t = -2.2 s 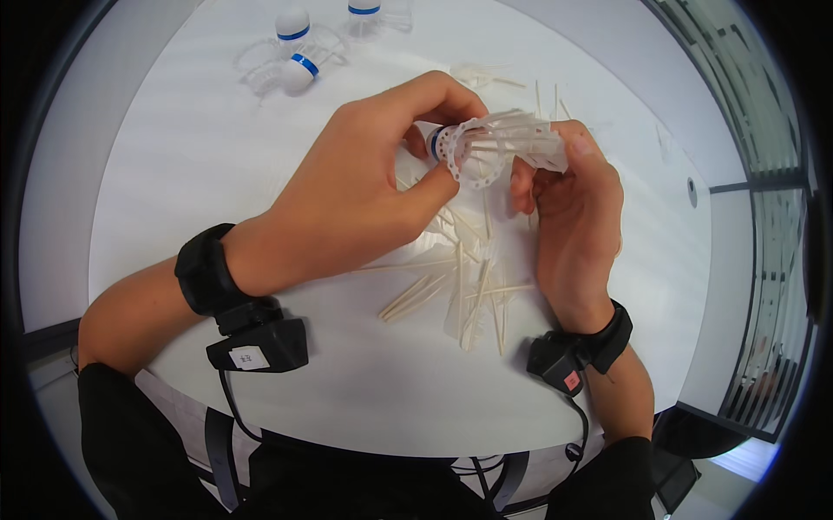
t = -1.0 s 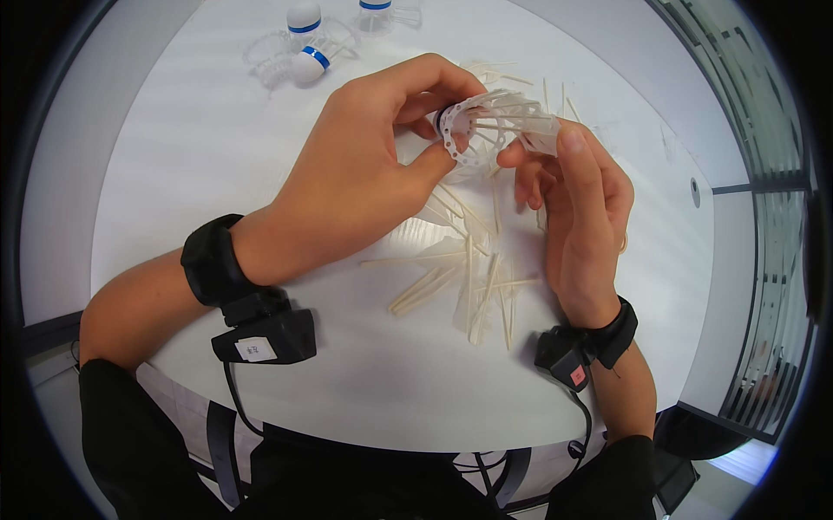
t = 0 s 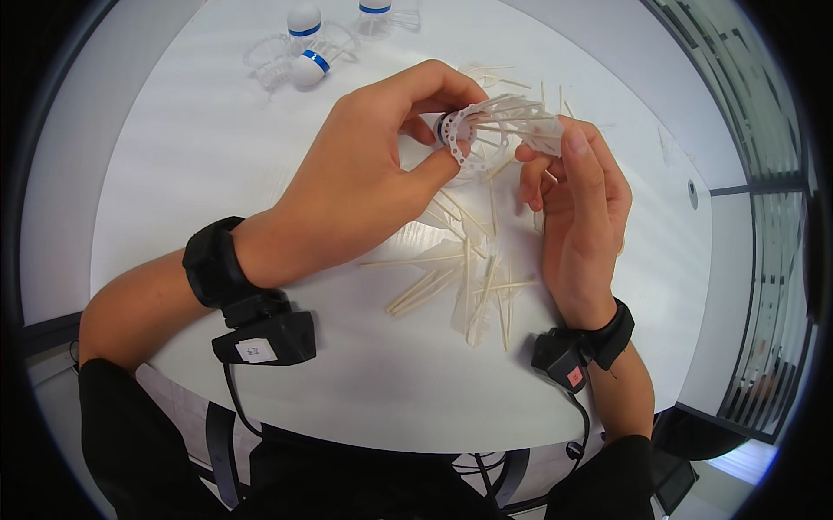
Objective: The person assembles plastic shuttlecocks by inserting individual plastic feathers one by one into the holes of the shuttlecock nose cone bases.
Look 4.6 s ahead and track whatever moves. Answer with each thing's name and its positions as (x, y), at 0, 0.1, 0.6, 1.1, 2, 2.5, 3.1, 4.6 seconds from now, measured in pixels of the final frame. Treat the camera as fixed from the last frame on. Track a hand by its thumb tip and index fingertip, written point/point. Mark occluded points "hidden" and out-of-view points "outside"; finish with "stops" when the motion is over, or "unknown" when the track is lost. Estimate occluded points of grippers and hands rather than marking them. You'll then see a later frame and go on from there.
right hand: (568, 130)/(532, 129) (572, 131)/(532, 129) (573, 132)/(536, 135) (570, 139)/(533, 142) (569, 138)/(534, 142) (582, 130)/(542, 134) (581, 129)/(549, 137) (574, 143)/(550, 144)

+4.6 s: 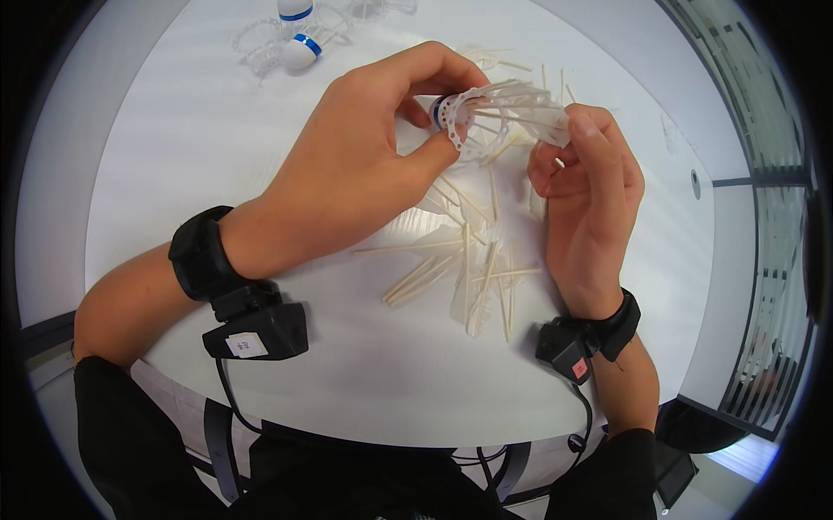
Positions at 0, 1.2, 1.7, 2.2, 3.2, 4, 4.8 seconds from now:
left hand: (446, 142)/(475, 95) (454, 133)/(476, 89) (445, 142)/(476, 93) (454, 152)/(484, 104) (450, 153)/(476, 110) (459, 153)/(472, 96) (461, 156)/(473, 99)
right hand: (576, 124)/(552, 126) (559, 118)/(537, 120) (549, 121)/(558, 119) (562, 111)/(562, 105) (556, 117)/(551, 136) (551, 117)/(536, 130) (515, 141)/(525, 130)

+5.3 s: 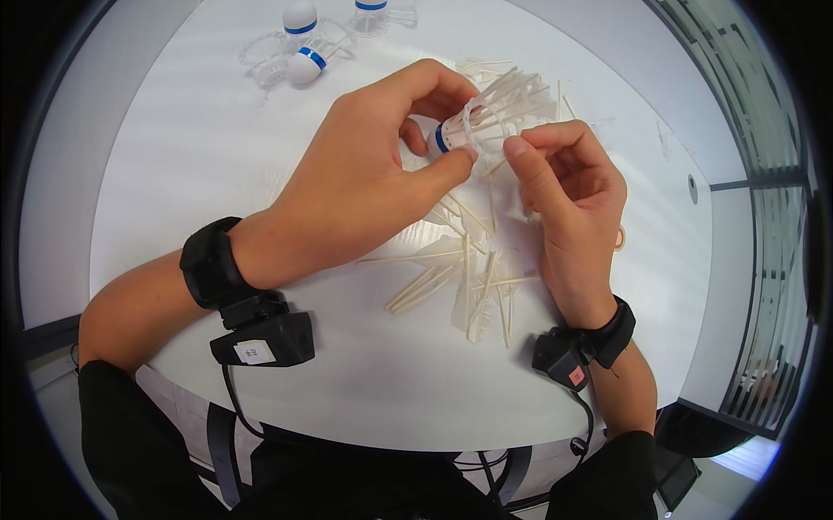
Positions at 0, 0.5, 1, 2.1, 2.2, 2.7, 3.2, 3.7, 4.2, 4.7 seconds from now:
partly assembled white shuttlecock with blue band: (488, 117) (504, 108) (421, 121) (499, 139) (506, 126) (451, 131) (476, 78) (481, 83) (481, 92) (482, 105)
white plastic feather: hidden hidden hidden hidden hidden hidden hidden (458, 150) (487, 149) (498, 149)
left hand: (460, 159)/(470, 104) (458, 165)/(465, 113) (411, 155)/(411, 88) (447, 174)/(462, 118) (442, 161)/(453, 96) (476, 161)/(467, 94) (472, 128)/(460, 76) (459, 135)/(458, 87) (467, 135)/(463, 94) (467, 145)/(467, 103)
right hand: (509, 150)/(518, 144) (506, 168)/(511, 167) (468, 165)/(478, 159) (508, 181)/(518, 167) (514, 172)/(524, 158) (519, 170)/(522, 151) (469, 198)/(474, 162) (468, 176)/(476, 170) (487, 164)/(483, 150) (491, 160)/(491, 154)

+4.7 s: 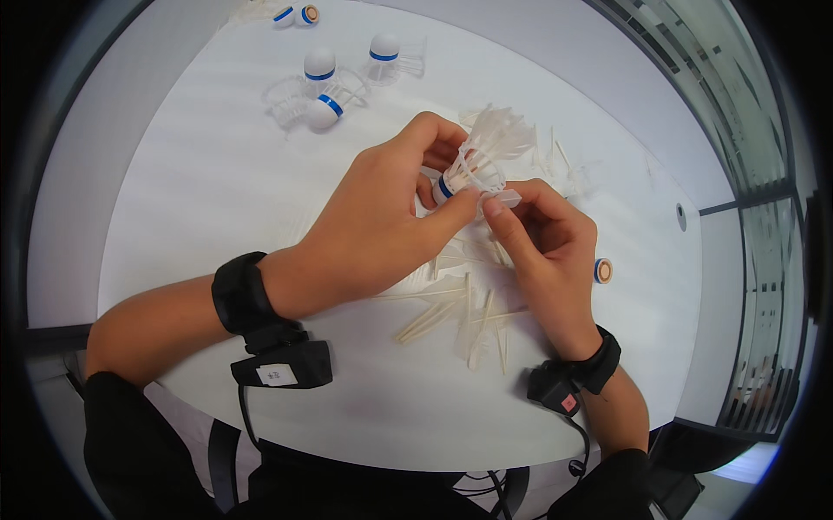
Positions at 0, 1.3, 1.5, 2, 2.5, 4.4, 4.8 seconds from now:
partly assembled white shuttlecock with blue band: (480, 159) (469, 141) (470, 146) (473, 153) (469, 149) (458, 154) (462, 158)
white plastic feather: (495, 199) (522, 182) (532, 178) (548, 177) (534, 191) (487, 208) (494, 203)
left hand: (467, 196)/(467, 157) (464, 187)/(460, 130) (459, 189)/(461, 133) (454, 191)/(466, 138) (455, 189)/(459, 140) (429, 150)/(452, 138) (432, 152)/(457, 141)
right hand: (489, 210)/(489, 203) (539, 178)/(525, 175) (564, 174)/(541, 171) (579, 181)/(555, 169) (563, 196)/(535, 186) (504, 230)/(517, 188) (515, 215)/(521, 176)

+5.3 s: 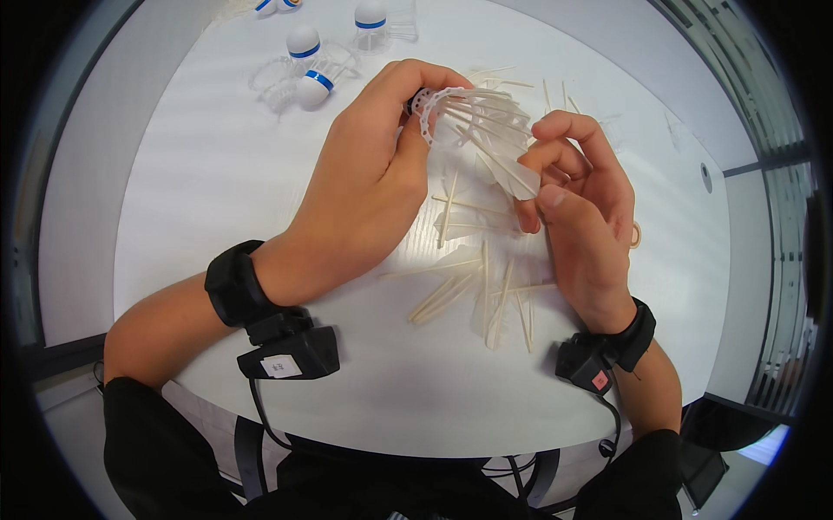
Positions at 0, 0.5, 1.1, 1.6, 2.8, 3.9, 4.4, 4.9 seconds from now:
white plastic feather: (505, 169) (496, 156) (494, 159) (494, 158) (490, 151) (486, 153) (500, 147) (500, 143)
left hand: (435, 112)/(455, 99) (438, 116)/(453, 101) (440, 113)/(455, 98) (437, 114)/(453, 103) (439, 117)/(450, 97) (430, 125)/(463, 100) (432, 132)/(458, 90) (422, 135)/(460, 96)
right hand: (541, 194)/(531, 132) (525, 191)/(531, 129) (529, 184)/(529, 140) (524, 185)/(527, 144) (520, 181)/(499, 190) (512, 186)/(500, 194) (529, 173)/(512, 185) (526, 169)/(512, 183)

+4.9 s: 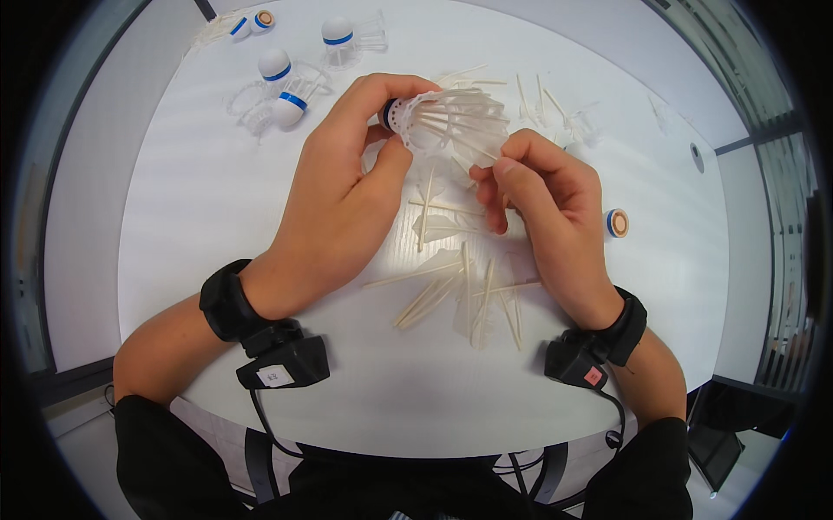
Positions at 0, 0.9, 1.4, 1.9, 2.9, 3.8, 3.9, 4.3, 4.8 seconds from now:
left hand: (394, 143)/(428, 101) (408, 145)/(430, 101) (409, 151)/(430, 103) (410, 152)/(431, 104) (415, 160)/(430, 102) stops
right hand: (497, 167)/(485, 181) (487, 185)/(484, 184) (483, 190)/(478, 192) (481, 193)/(473, 193) (481, 195)/(470, 192) (479, 193)/(463, 187) stops

